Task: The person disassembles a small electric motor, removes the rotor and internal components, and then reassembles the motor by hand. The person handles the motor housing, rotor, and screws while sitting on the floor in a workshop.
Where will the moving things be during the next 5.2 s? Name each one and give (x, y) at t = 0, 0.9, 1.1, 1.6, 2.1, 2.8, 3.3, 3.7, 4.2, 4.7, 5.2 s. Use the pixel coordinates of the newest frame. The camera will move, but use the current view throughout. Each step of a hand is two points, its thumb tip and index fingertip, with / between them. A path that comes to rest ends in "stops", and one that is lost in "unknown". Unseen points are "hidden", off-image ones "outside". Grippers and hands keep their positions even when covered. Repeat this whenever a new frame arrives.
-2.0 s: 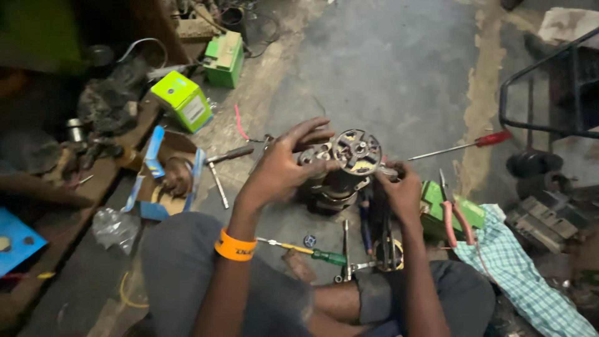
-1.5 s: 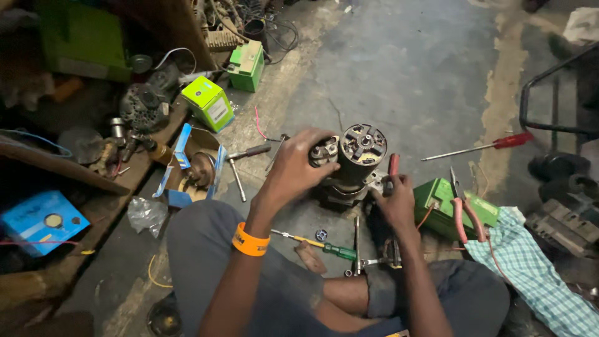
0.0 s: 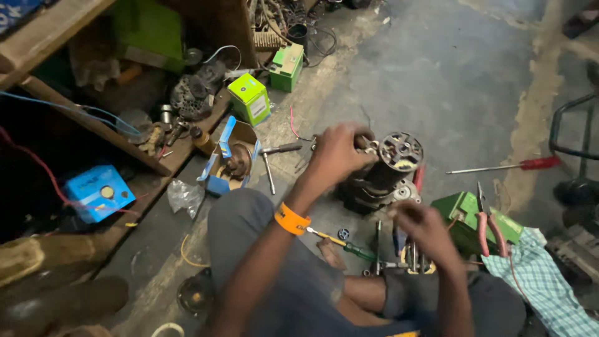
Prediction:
black starter motor: (382, 170) (356, 161) (356, 161) (356, 161) (356, 161) (356, 161) (366, 178) (384, 193) (383, 197) (383, 196) (377, 190)
left hand: (375, 158)/(369, 139) (357, 114)/(356, 109) (356, 116)/(356, 111) (353, 123)/(355, 119) (355, 125)/(356, 122) (368, 139)/(371, 129) (373, 170)/(380, 142) (374, 175)/(374, 147) (375, 181)/(379, 155) (378, 181)/(380, 155) (376, 176)/(378, 151)
right hand: (394, 217)/(392, 210) (322, 176)/(321, 172) (329, 189)/(324, 187) (404, 194)/(406, 179) (391, 160)/(386, 149) (391, 164)/(379, 152) (382, 159)/(374, 148) (386, 161)/(379, 153) (380, 183)/(379, 161) (391, 173)/(383, 162) (379, 164)/(378, 158)

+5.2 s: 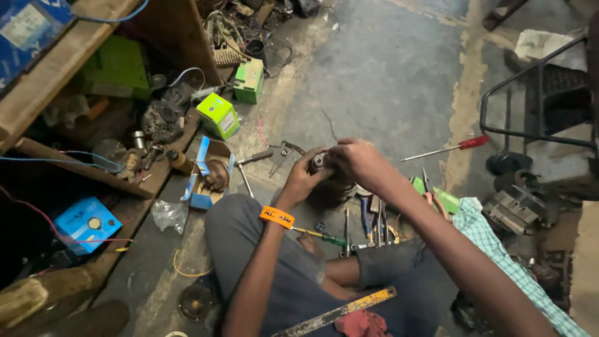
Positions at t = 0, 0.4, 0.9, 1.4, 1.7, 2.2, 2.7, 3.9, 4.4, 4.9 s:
black starter motor: (331, 182) (327, 177) (319, 179) (327, 184) (329, 184) (331, 184) (336, 183) (341, 188) (351, 189) (348, 191)
right hand: (332, 162)/(330, 157) (343, 156)/(332, 147) (338, 162)/(327, 152) (340, 158)/(333, 151) (339, 162)/(330, 154) (338, 163)/(326, 157) (337, 158)/(328, 152) (342, 163)/(337, 160) (335, 165)/(338, 161) (335, 162)/(338, 158)

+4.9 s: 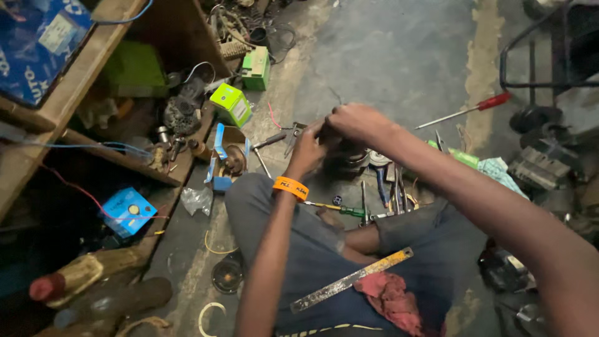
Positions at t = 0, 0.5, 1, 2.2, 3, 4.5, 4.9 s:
black starter motor: (344, 153) (340, 155) (341, 155) (348, 130) (351, 132) stops
left hand: (337, 138)/(332, 119) (337, 140)/(330, 119) (336, 140)/(327, 119) (334, 125)/(323, 118) stops
right hand: (339, 130)/(341, 126) (343, 134)/(339, 125) (347, 128)/(337, 121) (433, 231)/(431, 226) (425, 227)/(425, 225) stops

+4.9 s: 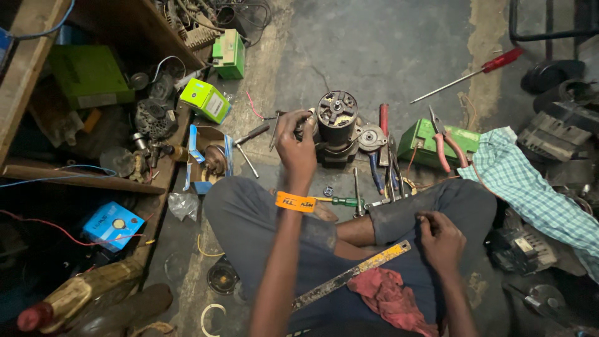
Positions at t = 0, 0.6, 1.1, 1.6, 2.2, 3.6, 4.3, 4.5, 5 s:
black starter motor: (334, 126) (333, 126) (333, 123) (317, 112) (310, 111) (310, 118) (313, 117) (309, 115) (313, 121)
silver ring spanner: hidden hidden hidden hidden hidden hidden (427, 172) (384, 183) (341, 121)
small metal nut: (310, 115) (310, 115) (310, 110) (298, 104) (291, 106) (293, 116) stops
left hand: (309, 121)/(306, 115) (309, 118)/(306, 110) (310, 116)/(305, 115) (304, 112)/(295, 110) (298, 112)/(293, 107) (307, 128)/(291, 111) (307, 127)/(294, 112) (301, 119)/(291, 109) (296, 119)/(299, 110)
right hand: (423, 218)/(422, 215) (421, 217)/(421, 215) (422, 218)/(423, 216) (420, 216)/(423, 214) (419, 216)/(423, 211) (391, 198)/(392, 198) (439, 159)/(428, 142) (389, 164)/(381, 168) (350, 133)/(347, 115)

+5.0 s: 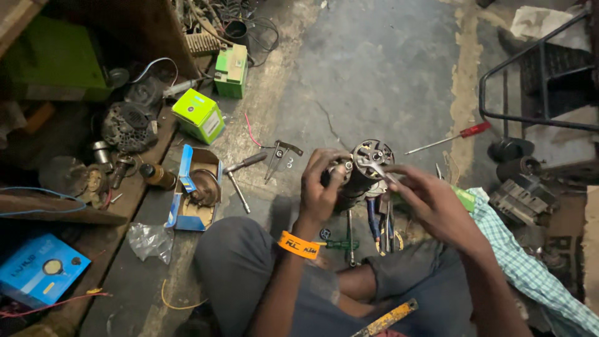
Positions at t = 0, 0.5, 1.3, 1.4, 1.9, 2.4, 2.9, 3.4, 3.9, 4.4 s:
black starter motor: (361, 172) (360, 179) (360, 183) (361, 187) (356, 176) (357, 171) (358, 170) stops
silver ring spanner: (384, 175) (369, 177) (357, 202) (357, 204) (352, 196) (352, 191) (369, 178) (363, 172) (363, 174) (361, 177)
left hand: (342, 167)/(346, 158) (346, 165)/(344, 163) (346, 179)/(343, 165) (344, 206)/(345, 169) (344, 192)/(332, 171) (341, 187)/(334, 167) (354, 189)/(339, 159) (353, 187)/(340, 157) (356, 183)/(335, 164) (356, 183)/(334, 164)
right hand: (396, 190)/(388, 169) (386, 186)/(372, 168) (364, 209)/(346, 202) (363, 210)/(346, 206) (361, 204)/(354, 215) (358, 202)/(345, 209) (382, 185)/(374, 179) (372, 178)/(367, 169) (377, 178)/(368, 174) (373, 184)/(368, 188)

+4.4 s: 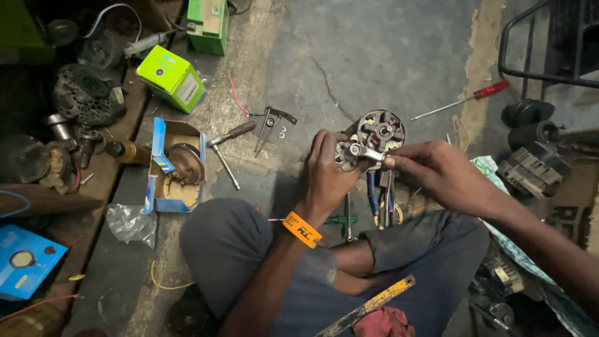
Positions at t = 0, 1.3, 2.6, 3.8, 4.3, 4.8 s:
black starter motor: (373, 140) (367, 144) (366, 144) (359, 147) (362, 148) (363, 153)
silver motor end cover: (385, 165) (385, 165) (385, 165) (385, 165) (376, 160) (419, 129)
silver ring spanner: (376, 155) (312, 203) (326, 209) stops
small metal nut: (355, 149) (345, 146) (341, 149) (332, 144) (337, 144) (345, 146)
left hand: (369, 161)/(345, 139) (358, 174)/(354, 112) (347, 169)/(351, 120) (348, 166)/(341, 126) (347, 167)/(337, 133) (350, 170)/(343, 136)
right hand: (391, 165)/(383, 167) (325, 211)/(322, 202) (356, 174)/(378, 110) (393, 168)/(395, 132) (377, 175)/(383, 141) (410, 168)/(431, 82)

